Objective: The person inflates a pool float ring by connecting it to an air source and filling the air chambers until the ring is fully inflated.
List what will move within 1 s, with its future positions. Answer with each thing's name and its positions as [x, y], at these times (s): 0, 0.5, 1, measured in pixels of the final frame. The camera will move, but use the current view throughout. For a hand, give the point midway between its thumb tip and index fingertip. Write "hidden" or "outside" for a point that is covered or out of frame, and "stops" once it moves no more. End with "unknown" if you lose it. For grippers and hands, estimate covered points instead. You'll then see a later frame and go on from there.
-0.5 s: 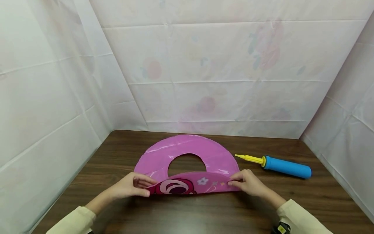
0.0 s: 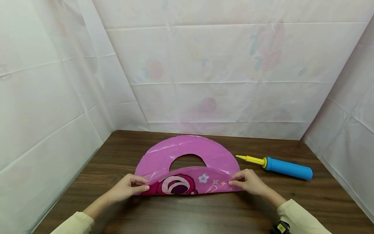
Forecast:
left hand: [143, 188] [139, 191] [137, 193]
right hand: [225, 185] [230, 191] [230, 194]

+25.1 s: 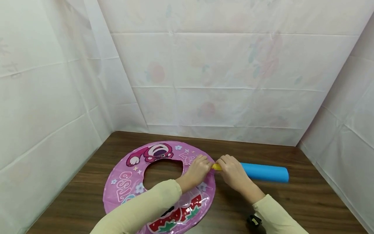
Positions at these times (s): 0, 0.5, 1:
left hand: [207, 166] [207, 168] [200, 171]
right hand: [212, 169] [236, 176] [240, 176]

